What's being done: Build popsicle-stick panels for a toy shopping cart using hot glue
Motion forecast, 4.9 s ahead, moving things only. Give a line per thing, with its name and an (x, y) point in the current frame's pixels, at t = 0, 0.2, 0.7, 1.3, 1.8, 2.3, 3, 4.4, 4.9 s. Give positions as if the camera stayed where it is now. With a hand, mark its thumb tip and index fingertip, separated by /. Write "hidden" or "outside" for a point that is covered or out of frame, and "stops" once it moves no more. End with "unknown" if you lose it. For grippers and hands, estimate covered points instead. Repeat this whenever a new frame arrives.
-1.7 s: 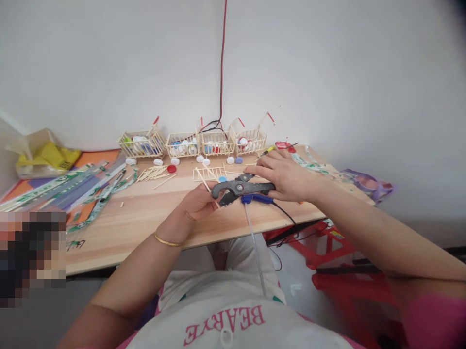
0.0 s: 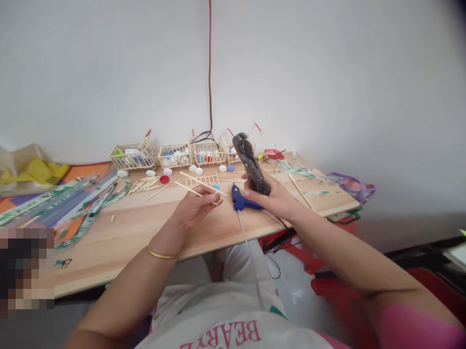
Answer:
dark gray cutting shears: (250, 162) (234, 156) (221, 161) (223, 164) (223, 165) (220, 166) (240, 194) (218, 198) (219, 196)
wooden stick frame with two long rails: (204, 191) (202, 188) (203, 191) (206, 193) (205, 193) (203, 193) (195, 192) (189, 205) (187, 206)
left hand: (217, 197)/(215, 195) (216, 196)/(213, 195) (217, 199)/(214, 196) (216, 193)/(218, 195) (219, 200)/(215, 198) (217, 197)/(218, 191) (214, 196)/(212, 191) (204, 192)/(199, 184) (204, 191)/(195, 184)
right hand: (246, 192)/(242, 178) (228, 191)/(227, 177) (221, 193)/(216, 180) (221, 191)/(216, 177) (223, 191)/(217, 178) (220, 195)/(214, 182) (257, 208)/(247, 188) (222, 220)/(228, 197) (226, 216)/(229, 195)

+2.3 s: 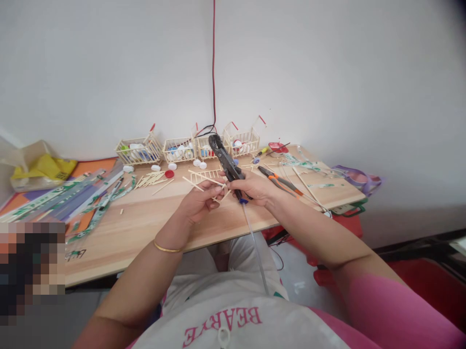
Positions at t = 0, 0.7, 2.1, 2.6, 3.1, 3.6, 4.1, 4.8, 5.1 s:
dark gray cutting shears: (225, 160) (246, 187) (224, 191) (225, 189) (225, 184) (223, 184) (219, 179) (250, 170) (242, 182)
wooden stick frame with two long rails: (209, 186) (201, 185) (196, 198) (194, 199) (188, 194) (187, 191) (185, 186) (203, 182) (206, 184)
left hand: (223, 190)/(223, 184) (221, 189)/(218, 184) (210, 185)/(205, 177) (210, 184)/(201, 177) (209, 182)/(198, 178) (207, 181)/(196, 177) (206, 178)/(196, 175) (219, 187)/(216, 184) (220, 193)/(218, 195)
right hand: (226, 188)/(219, 176) (262, 200)/(252, 181) (227, 213)/(233, 190) (232, 209)/(234, 189) (237, 204)/(235, 185) (237, 200)/(236, 188) (231, 195)/(236, 189) (255, 185)/(251, 169) (251, 194)/(244, 176)

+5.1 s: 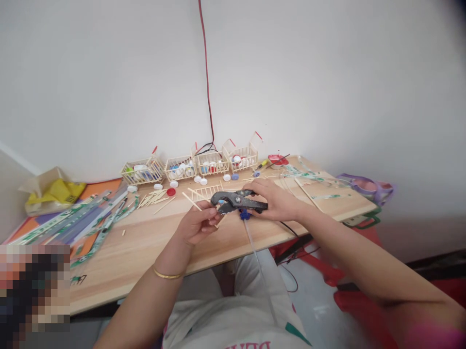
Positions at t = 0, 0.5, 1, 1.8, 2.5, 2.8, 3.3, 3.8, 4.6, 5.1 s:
dark gray cutting shears: (240, 201) (237, 210) (238, 214) (237, 214) (271, 188) (268, 194) stops
left hand: (218, 214)/(217, 215) (220, 220)/(219, 218) (222, 221)/(219, 223) (223, 221)/(220, 221) (217, 202)/(216, 198) (210, 196)/(215, 196) (222, 203)/(220, 202) stops
right hand: (251, 212)/(243, 193) (254, 215)/(241, 197) (256, 216)/(245, 204) (254, 214)/(251, 205) (273, 200)/(281, 194) (268, 207)/(278, 193) (231, 199)/(228, 196) (224, 199)/(224, 200) (227, 197)/(223, 198) (231, 194)/(229, 195)

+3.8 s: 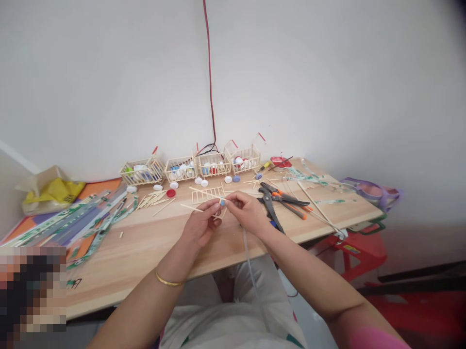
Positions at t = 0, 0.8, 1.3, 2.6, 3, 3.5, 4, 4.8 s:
wooden stick frame with two long rails: (207, 206) (209, 203) (211, 206) (223, 212) (216, 209) stops
left hand: (222, 205)/(220, 202) (222, 204)/(220, 201) (224, 206)/(223, 203) (230, 216)/(230, 211) (226, 212)/(227, 210) (227, 209)/(228, 208) (227, 209)/(224, 207) (229, 216)/(228, 209)
right hand: (225, 203)/(224, 203) (228, 201)/(224, 201) (232, 197)/(230, 198) (236, 198)/(237, 202) (235, 196)/(236, 202) (236, 200)/(235, 203) (234, 203)/(229, 205) (231, 209)/(232, 213)

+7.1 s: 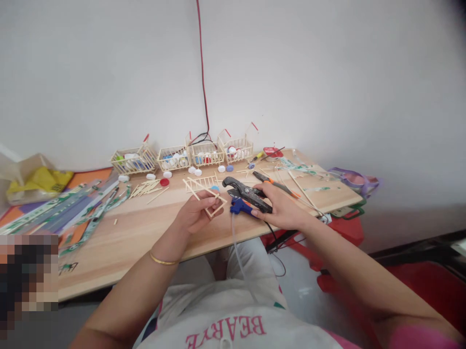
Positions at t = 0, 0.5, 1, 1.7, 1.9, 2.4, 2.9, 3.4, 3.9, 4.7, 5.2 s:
dark gray cutting shears: (247, 193) (237, 201) (231, 202) (230, 200) (232, 200) (230, 201) (229, 201) (227, 198) (248, 169) (264, 189) (264, 189)
left hand: (217, 203)/(217, 203) (218, 206)/(219, 200) (216, 202)/(219, 198) (215, 201)/(219, 197) (215, 205)/(220, 198) (217, 202)/(218, 201) (217, 200)/(215, 201) (213, 201)/(211, 199) (211, 196)/(208, 193) (214, 192)/(212, 192) (216, 192)/(215, 191)
right hand: (253, 213)/(250, 192) (246, 214)/(242, 194) (241, 212)/(238, 192) (241, 215)/(239, 194) (242, 213)/(237, 191) (241, 212)/(238, 191) (240, 212)/(244, 195) (238, 205)/(244, 194) (251, 188)/(260, 176) (220, 191)/(219, 190) (219, 193)/(219, 195)

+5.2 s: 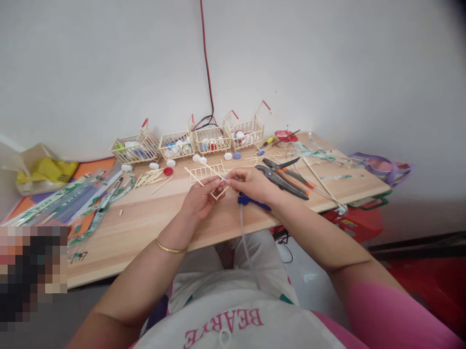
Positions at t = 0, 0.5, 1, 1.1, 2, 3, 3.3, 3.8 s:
wooden stick frame with two long rails: (210, 181) (211, 181) (210, 180) (210, 180) (208, 181) (210, 182) (221, 175) (216, 186)
right hand: (225, 182)/(225, 184) (226, 182)/(226, 184) (224, 181)/(224, 181) (224, 180)/(224, 181) (221, 182)/(221, 181) (222, 185)/(221, 178) (231, 177)/(231, 170) (228, 179)/(226, 177)

